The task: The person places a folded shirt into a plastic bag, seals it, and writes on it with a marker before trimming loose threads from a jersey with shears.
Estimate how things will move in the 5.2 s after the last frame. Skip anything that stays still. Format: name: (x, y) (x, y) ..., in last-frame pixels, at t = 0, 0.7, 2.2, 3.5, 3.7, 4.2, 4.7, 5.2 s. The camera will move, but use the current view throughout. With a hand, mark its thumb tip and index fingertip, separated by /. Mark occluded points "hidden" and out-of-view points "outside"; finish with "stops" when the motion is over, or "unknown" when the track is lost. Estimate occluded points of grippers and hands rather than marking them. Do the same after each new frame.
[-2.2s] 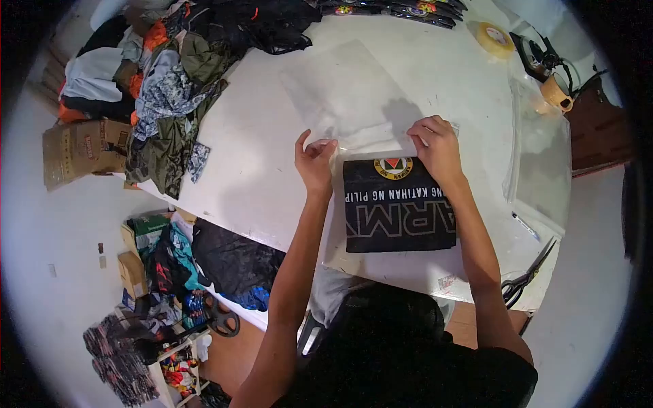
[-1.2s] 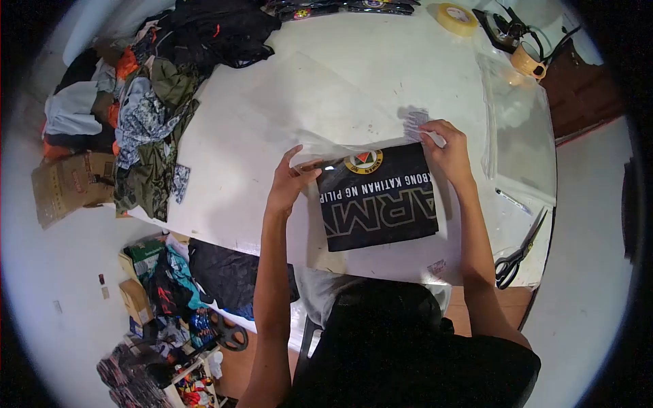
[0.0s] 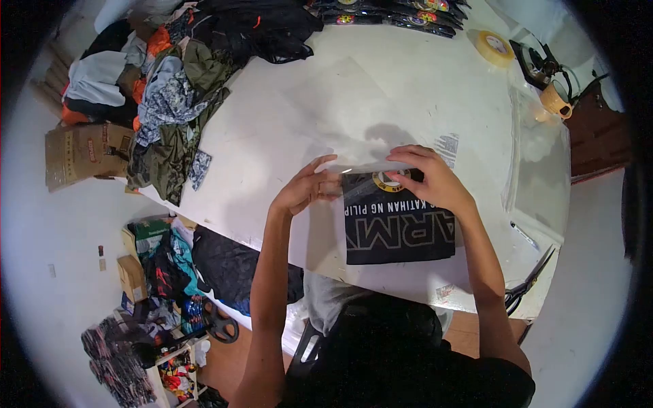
folded black ARMY shirt: (398, 217) (398, 217) (398, 217) (419, 239) (420, 240) (420, 239) (404, 211) (402, 221)
clear plastic bag: (342, 124) (352, 136) (349, 148) (398, 161) (395, 167) (399, 173) (392, 156) (382, 169)
left hand: (329, 174)/(337, 158) (327, 188)/(329, 183) (335, 195)/(333, 184) (370, 216)/(359, 189) (360, 216)/(341, 190) (362, 241)/(373, 214) (346, 212)/(352, 180) (339, 234)/(340, 210)
right hand: (399, 178)/(394, 159) (429, 156)/(422, 145) (434, 163)/(431, 157) (472, 214)/(473, 208) (474, 213)/(475, 206) (470, 215)/(472, 208) (457, 192)/(458, 185) (462, 206)/(461, 199)

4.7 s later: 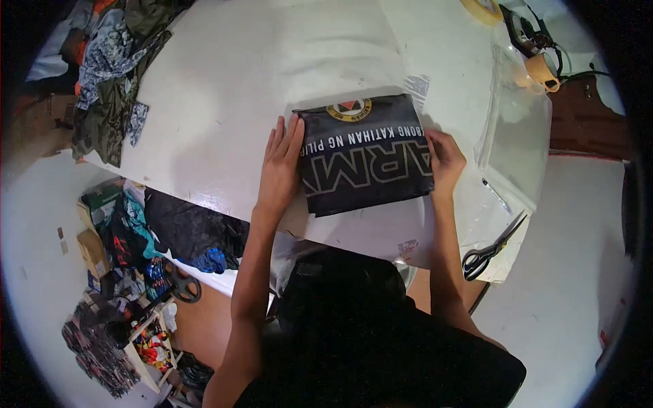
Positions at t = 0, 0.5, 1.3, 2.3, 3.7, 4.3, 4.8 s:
folded black ARMY shirt: (364, 155) (361, 168) (360, 167) (361, 165) (343, 86) (331, 77) (322, 46)
clear plastic bag: (352, 92) (339, 105) (342, 112) (343, 109) (334, 51) (326, 63) (324, 53)
left hand: (295, 155)/(301, 119) (286, 181)/(287, 154) (271, 171)/(283, 168) (299, 178)/(303, 148) (284, 119)/(293, 91) (293, 145)/(295, 116) (277, 145)/(279, 116)
right hand: (427, 139)/(429, 132) (433, 155)/(433, 147) (441, 144)/(437, 137) (426, 146)/(423, 136) (413, 97)/(405, 84) (406, 124)/(401, 102) (407, 128)/(401, 103)

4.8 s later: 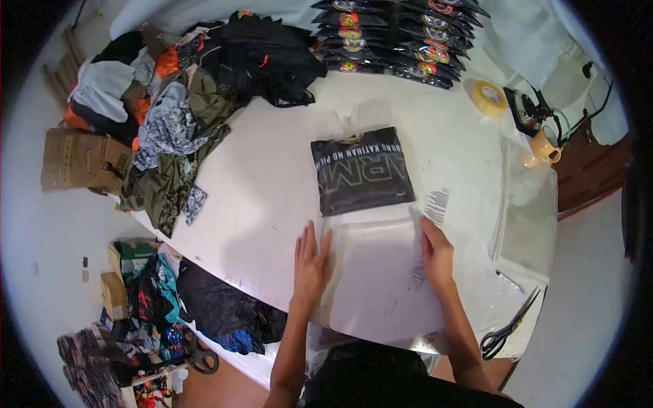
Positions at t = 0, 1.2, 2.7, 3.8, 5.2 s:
folded black ARMY shirt: (362, 171) (362, 171) (378, 272) (378, 293) (373, 290)
clear plastic bag: (364, 178) (360, 163) (378, 245) (370, 267) (357, 269)
left hand: (324, 254)/(327, 231) (317, 222)/(319, 226) (297, 220)/(304, 215) (362, 274)/(341, 251) (318, 226)/(312, 205)
right hand: (428, 239)/(424, 219) (426, 210)/(424, 213) (450, 207)/(441, 209) (379, 276)/(385, 247) (315, 197)/(315, 193)

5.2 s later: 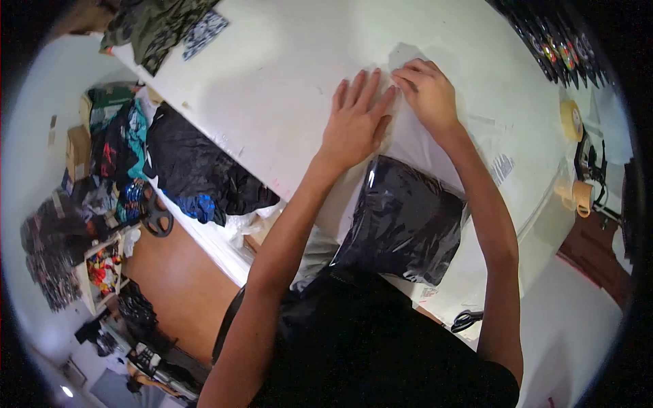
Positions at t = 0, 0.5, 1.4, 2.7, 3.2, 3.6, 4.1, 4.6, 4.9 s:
folded black ARMY shirt: (402, 221) (402, 221) (402, 221) (402, 221) (414, 238) (408, 220) stops
clear plastic bag: (410, 194) (415, 193) (406, 194) (415, 183) (430, 243) (424, 210) (422, 202) stops
left hand: (387, 117)/(393, 89) (387, 118)/(390, 89) (387, 118)/(387, 90) (388, 115)/(396, 88) (435, 239)/(455, 219) (371, 161)/(363, 138) (379, 147)/(374, 143) (382, 149)/(378, 145) (376, 149)/(378, 146)
right hand: (398, 81)/(397, 76) (397, 77)/(399, 76) (398, 76)/(399, 74) (464, 310)/(475, 306) (450, 249)/(462, 229) (480, 208)/(502, 194) (482, 201)/(479, 195) (479, 204)/(478, 199) (476, 205)/(475, 201)

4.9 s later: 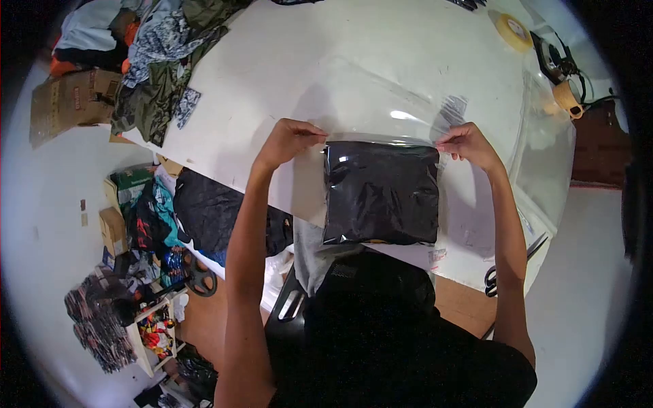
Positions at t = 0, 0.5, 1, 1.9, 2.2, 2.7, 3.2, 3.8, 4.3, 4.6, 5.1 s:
clear plastic bag: (382, 171) (381, 176) (381, 194) (377, 198) (378, 200) (378, 200) (377, 199) (379, 188) (378, 186) (378, 188) (384, 200)
left hand: (322, 140)/(324, 138) (323, 143)/(326, 133) (324, 207)/(328, 196) (315, 217)/(317, 216) (317, 221)/(319, 223) (321, 222)/(320, 220) (340, 195)/(342, 173) (380, 184)/(374, 156) (379, 185)/(374, 156) (380, 184)/(374, 154) (333, 167)/(312, 142)
right hand: (440, 150)/(439, 147) (446, 149)/(444, 140) (455, 209)/(448, 204) (450, 220)/(455, 203) (455, 220)/(452, 215) (451, 220)/(450, 216) (429, 191)/(431, 168) (387, 183)/(390, 154) (388, 183)/(391, 153) (388, 184)/(391, 152) (437, 167)/(459, 146)

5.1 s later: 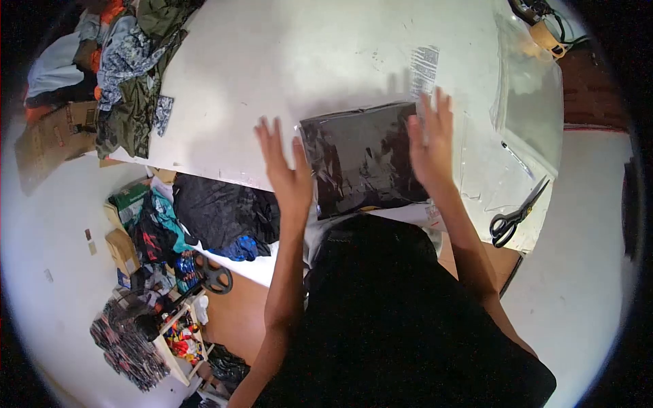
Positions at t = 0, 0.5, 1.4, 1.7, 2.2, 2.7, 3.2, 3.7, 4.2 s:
folded black ARMY shirt: (364, 161) (364, 155) (358, 161) (382, 124) (360, 117) (349, 122) stops
clear plastic bag: (364, 161) (364, 155) (358, 161) (382, 124) (360, 117) (349, 122) stops
white marker pen: (517, 160) (517, 160) (517, 160) (517, 160) (511, 153) (446, 168) (325, 198) (302, 183) (186, 183)
left hand: (306, 138)/(281, 119) (361, 146)/(350, 119) (279, 194)/(295, 177) (333, 167)/(315, 132) (364, 142)/(347, 108) (395, 194)/(392, 165) (317, 192)/(333, 193) (312, 184)/(324, 188) (176, 181)/(193, 181)
right hand: (415, 119)/(434, 95) (365, 145)/(368, 110) (365, 201)/(345, 170) (446, 132)/(417, 122) (506, 160)/(508, 145) (440, 191)/(431, 172) (348, 220)/(357, 217) (339, 202)/(352, 229) (373, 203)/(385, 201)

